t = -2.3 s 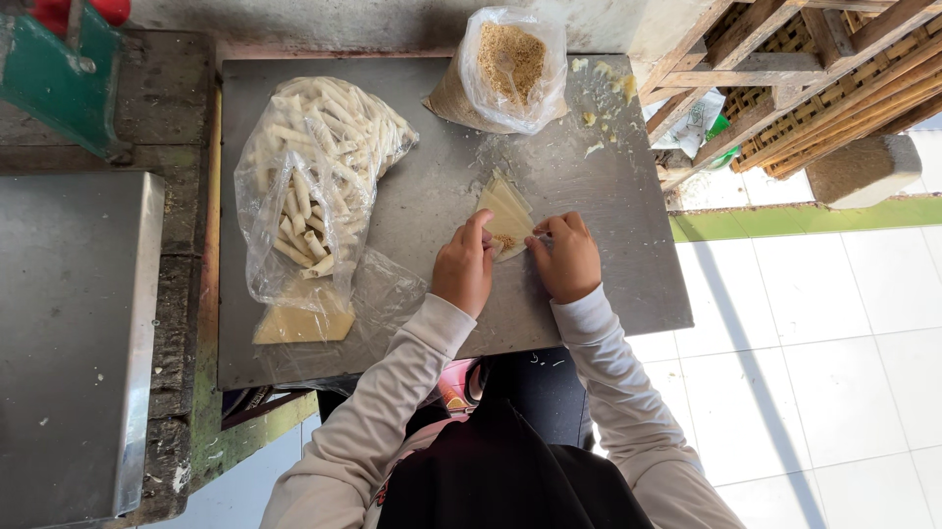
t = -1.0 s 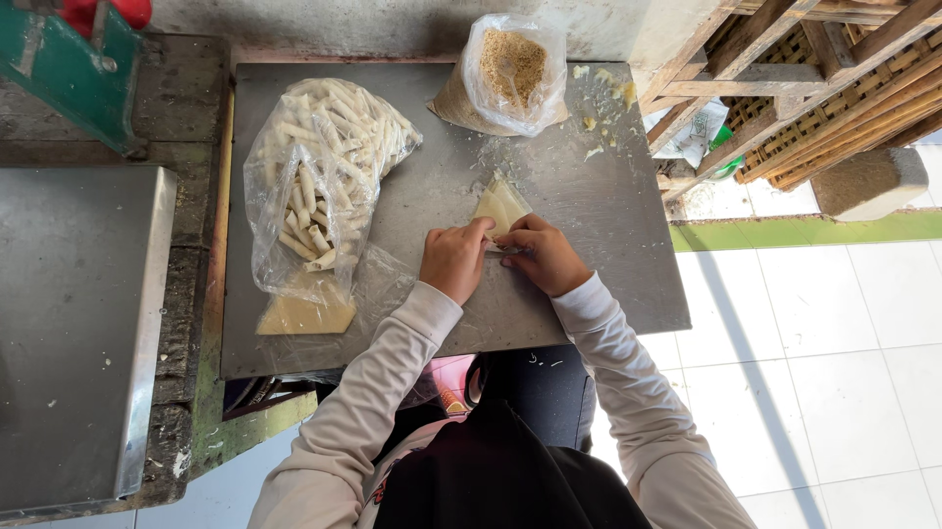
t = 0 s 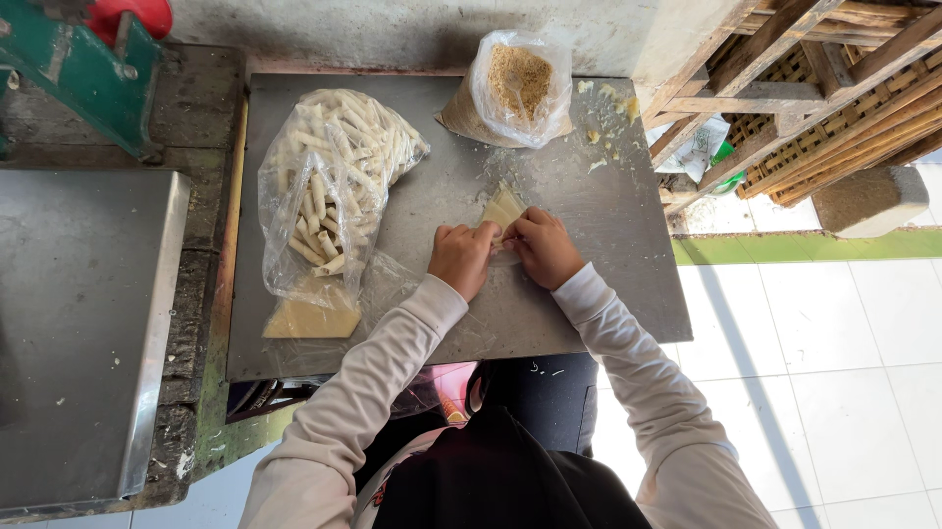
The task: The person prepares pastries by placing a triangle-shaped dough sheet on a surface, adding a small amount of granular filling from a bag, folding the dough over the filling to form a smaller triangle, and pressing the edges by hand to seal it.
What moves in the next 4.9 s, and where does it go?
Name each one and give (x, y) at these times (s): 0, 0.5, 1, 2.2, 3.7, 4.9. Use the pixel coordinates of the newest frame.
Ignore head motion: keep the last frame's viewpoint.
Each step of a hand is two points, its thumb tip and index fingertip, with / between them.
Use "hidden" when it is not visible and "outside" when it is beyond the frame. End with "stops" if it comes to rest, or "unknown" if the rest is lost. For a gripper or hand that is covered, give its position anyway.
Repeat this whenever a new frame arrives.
triangular dough sheet: (500, 216) (501, 219) (498, 223) (483, 206) (321, 262) (313, 273)
small clear plastic spoon: hidden hidden hidden hidden (520, 116) (533, 86)
left hand: (494, 249)/(493, 234) (493, 246)/(490, 230) (490, 241)/(486, 225) (469, 197)/(465, 166) (338, 265)/(312, 249) (486, 253)/(480, 229)
right hand: (510, 245)/(510, 240) (507, 244)/(508, 237) (504, 236)/(508, 230) (480, 193)/(498, 182) (519, 131)/(539, 120) (567, 74)/(553, 79)

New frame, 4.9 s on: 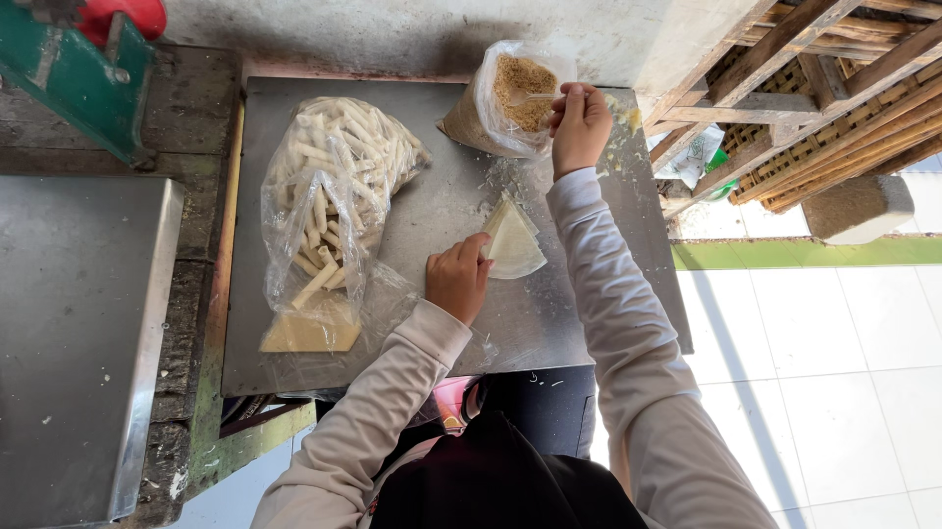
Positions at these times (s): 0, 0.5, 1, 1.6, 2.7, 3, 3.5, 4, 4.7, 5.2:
small clear plastic spoon: (542, 97) (547, 102) (553, 204) (542, 256) hidden hidden hidden hidden hidden hidden
left hand: (493, 265)/(488, 241) (491, 268)/(477, 236) (482, 265)/(475, 239) (487, 263)/(484, 237) (482, 277)/(461, 206) (482, 274)/(461, 205) (489, 269)/(472, 228) (497, 260)/(498, 231) (511, 277)/(515, 236) (507, 267)/(507, 240)
right hand: (577, 86)/(562, 90) (585, 93)/(568, 97) (606, 197)/(588, 200) (574, 253)/(564, 253) (519, 245)/(501, 231) (540, 239)/(523, 218) (614, 225)/(603, 203) (551, 268)/(562, 261) (525, 270)/(518, 257) (518, 265)/(512, 257)

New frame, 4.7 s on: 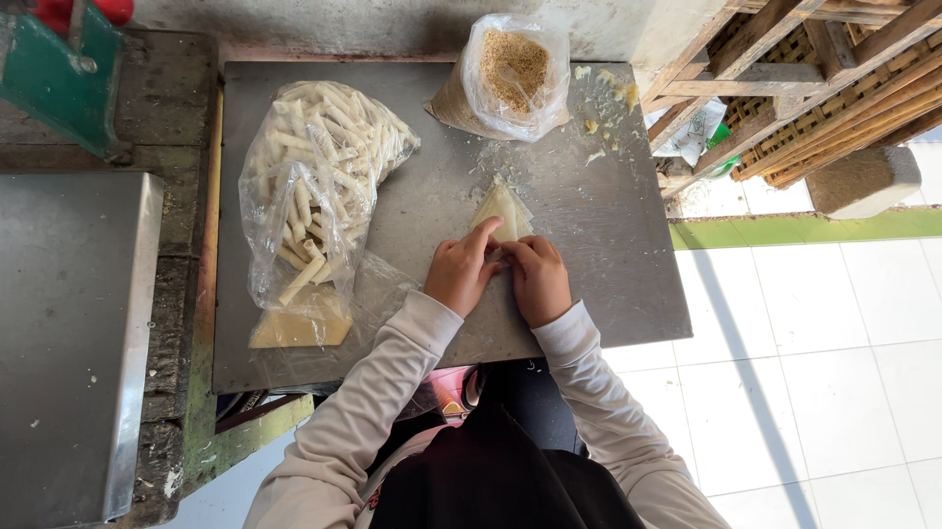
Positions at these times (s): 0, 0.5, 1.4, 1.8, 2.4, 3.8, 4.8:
triangular dough sheet: (500, 219) (498, 215) (499, 211) (497, 215) (497, 214) (501, 205) (285, 270)
left hand: (498, 265)/(500, 222) (493, 254)/(493, 227) (493, 235)/(491, 222) (492, 230)/(488, 210) (486, 228)/(488, 214) (500, 216)/(498, 182) (293, 262)/(248, 234)
right hand: (512, 257)/(504, 244) (505, 252)/(499, 244) (503, 238)/(510, 230) (502, 231)/(509, 221) (503, 229)/(508, 218) (521, 172)/(534, 174) (534, 165)/(544, 161)

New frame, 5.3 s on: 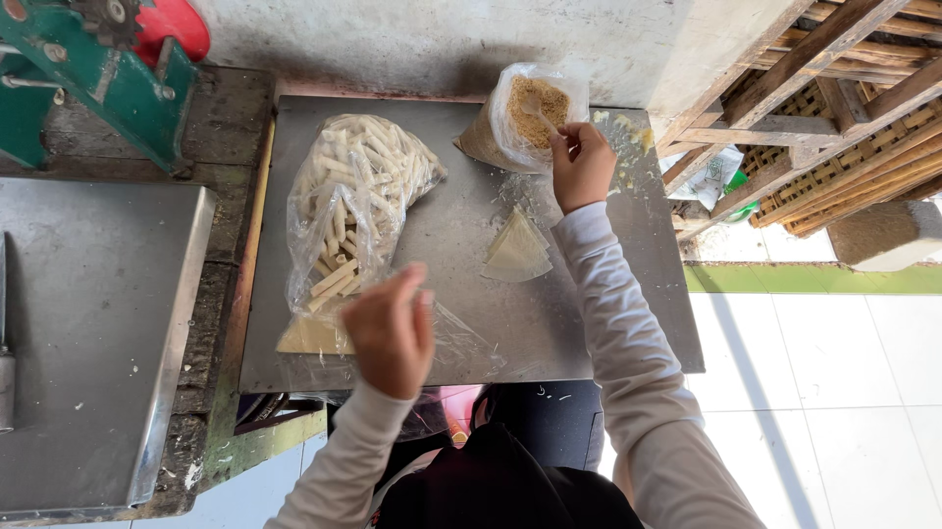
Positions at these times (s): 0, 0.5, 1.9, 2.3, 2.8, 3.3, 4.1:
small clear plastic spoon: (548, 125) (552, 121) (551, 255) (567, 254) (542, 119) stops
left hand: (428, 292)/(412, 272) (493, 269)/(483, 233) (493, 265)/(481, 226) (505, 258)/(497, 224) (508, 262)/(509, 229) (506, 267)/(512, 229) (495, 272)/(519, 242)
right hand: (555, 135)/(563, 131) (564, 129)/(564, 121) (585, 258)/(577, 251) (608, 260)/(600, 253) (564, 152)/(596, 120) (549, 260)/(556, 254) (536, 265)/(522, 254)

